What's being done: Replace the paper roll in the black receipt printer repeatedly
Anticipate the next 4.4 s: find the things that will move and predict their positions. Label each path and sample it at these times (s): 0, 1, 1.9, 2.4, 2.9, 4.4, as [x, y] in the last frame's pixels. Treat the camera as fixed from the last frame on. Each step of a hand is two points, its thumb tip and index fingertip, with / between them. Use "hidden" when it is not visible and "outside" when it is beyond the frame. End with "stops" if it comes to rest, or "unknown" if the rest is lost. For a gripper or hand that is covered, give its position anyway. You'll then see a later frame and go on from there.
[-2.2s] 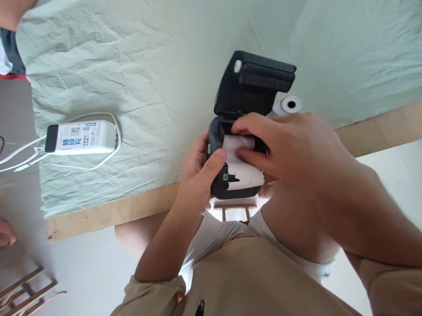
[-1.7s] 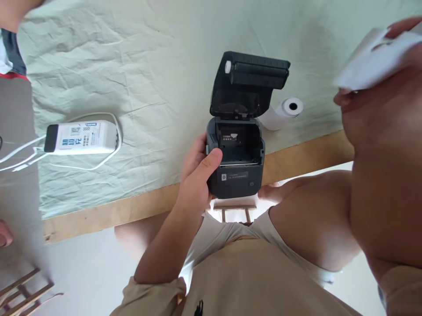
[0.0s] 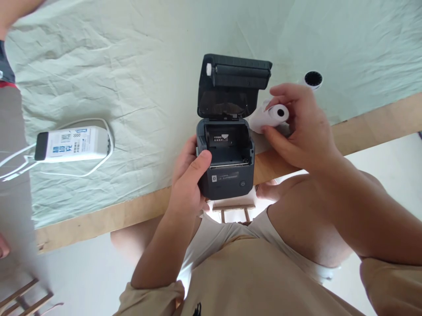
thick paper roll with small core: [269, 117] [287, 119] [226, 157] [231, 165] [231, 178] [229, 147]
left hand: [215, 141]/[213, 134] [214, 141]/[214, 133] [224, 152]/[214, 142] [233, 163]/[214, 135] [226, 148]/[214, 133] [206, 131]/[218, 138]
right hand: [266, 132]/[258, 101] [265, 136]/[266, 97] [229, 185]/[237, 182] unknown

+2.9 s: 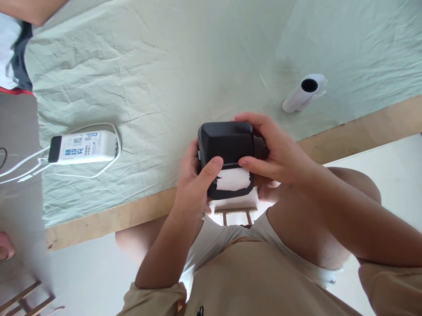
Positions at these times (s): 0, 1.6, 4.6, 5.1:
thick paper roll with small core: [233, 179] [230, 149] [262, 116] [262, 116]
left hand: [227, 150]/[216, 136] [209, 135]/[219, 140] unknown
right hand: [236, 160]/[228, 122] [240, 132]/[240, 135] [289, 113]/[310, 53] [282, 115]/[287, 76]

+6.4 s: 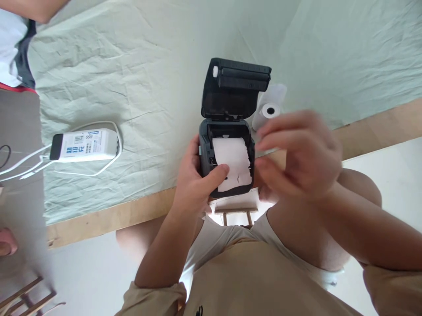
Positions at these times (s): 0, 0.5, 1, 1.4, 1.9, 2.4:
thin paper roll with wide black core: [230, 154] [233, 178] stops
left hand: [231, 161]/[210, 136] [233, 165]/[207, 135] [225, 146]/[218, 140] [220, 146]/[214, 141] [225, 148]/[220, 141] [226, 147]/[218, 141]
right hand: [255, 157]/[255, 155] [253, 146]/[275, 156] [234, 151]/[276, 160] [235, 149]/[272, 164] [234, 147]/[269, 172] [236, 152]/[275, 169]

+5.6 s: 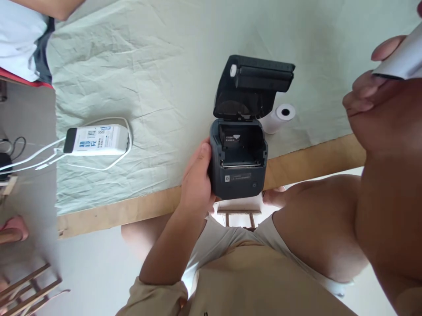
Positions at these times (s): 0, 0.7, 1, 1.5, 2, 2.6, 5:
thick paper roll with small core: [278, 118] [278, 118] [278, 115] [280, 118] [289, 120] [335, 109] [246, 183]
left hand: [207, 135]/[224, 143] [203, 136]/[222, 144] [205, 137]/[222, 142] [204, 138]/[219, 143] [204, 136]/[224, 144] [229, 144]/[227, 140] [225, 143]/[225, 133]

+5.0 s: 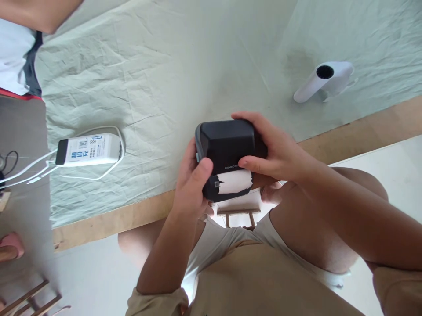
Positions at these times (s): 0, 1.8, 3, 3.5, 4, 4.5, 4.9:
thin paper roll with wide black core: [314, 84] [314, 84] [350, 71] [244, 136] [232, 146] [223, 150] [227, 155]
thick paper roll with small core: [234, 182] [290, 104] [272, 111] stops
left hand: [211, 145]/[214, 135] [191, 134]/[213, 143] [211, 141]/[219, 144] [217, 145]/[216, 142] [217, 146]/[218, 144] [228, 155]/[211, 137] [232, 158]/[208, 136]
right hand: [233, 163]/[224, 121] [265, 113]/[273, 105] [322, 96]/[380, 11] [243, 143]/[223, 118] [242, 141]/[237, 150] [228, 181]/[237, 184] [244, 152]/[248, 123]

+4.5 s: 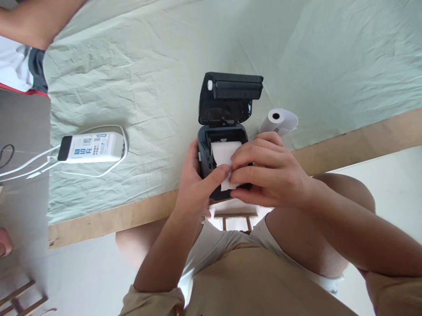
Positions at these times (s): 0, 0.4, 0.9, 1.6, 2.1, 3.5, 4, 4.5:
thin paper roll with wide black core: [226, 154] [229, 158] [228, 154] [234, 178] [235, 175] [232, 151] [363, 80] [320, 100]
left hand: [231, 158]/[215, 140] [235, 161]/[212, 139] [216, 150]/[215, 144] [232, 162]/[211, 139] [221, 148]/[218, 145] [215, 143]/[224, 145] [212, 141]/[219, 142] [212, 143]/[219, 141]
right hand: [231, 183]/[238, 186] [246, 156]/[252, 129] [236, 169]/[235, 169] [263, 149]/[266, 122] [236, 155]/[262, 153] [235, 154]/[232, 149] [319, 83]/[337, 85] [310, 104]/[324, 73]

